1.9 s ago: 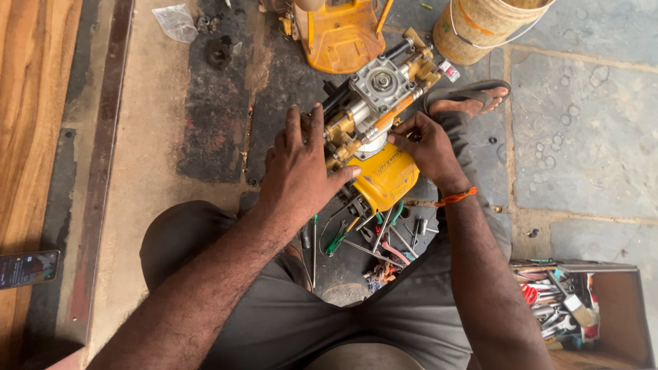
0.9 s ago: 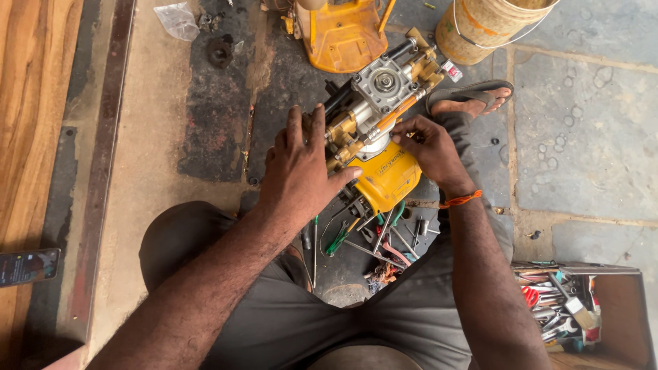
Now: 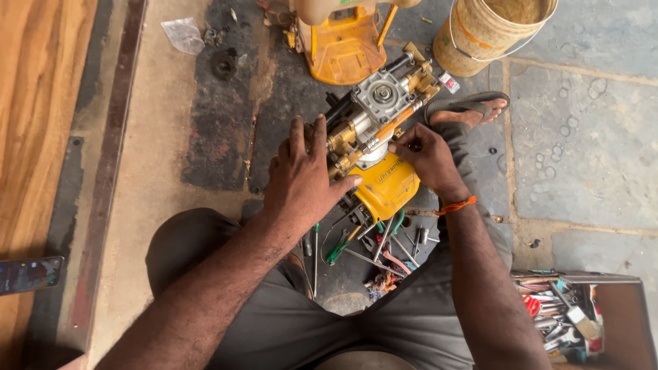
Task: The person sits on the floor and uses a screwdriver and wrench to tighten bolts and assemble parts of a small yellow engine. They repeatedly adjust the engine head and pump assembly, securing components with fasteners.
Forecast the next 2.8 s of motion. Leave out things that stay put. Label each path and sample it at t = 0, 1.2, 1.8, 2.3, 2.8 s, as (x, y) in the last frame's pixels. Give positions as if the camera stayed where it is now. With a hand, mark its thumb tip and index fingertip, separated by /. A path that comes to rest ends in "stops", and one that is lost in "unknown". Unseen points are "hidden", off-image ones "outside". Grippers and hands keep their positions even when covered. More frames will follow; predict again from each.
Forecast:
left hand: (357, 182)/(315, 116) (351, 179)/(309, 116) (361, 168)/(325, 98) (382, 168)/(320, 112) (378, 163)/(323, 110)
right hand: (391, 149)/(397, 144) (421, 144)/(415, 136) (420, 201)/(418, 198) (381, 174)/(379, 166) (369, 175)/(376, 167)

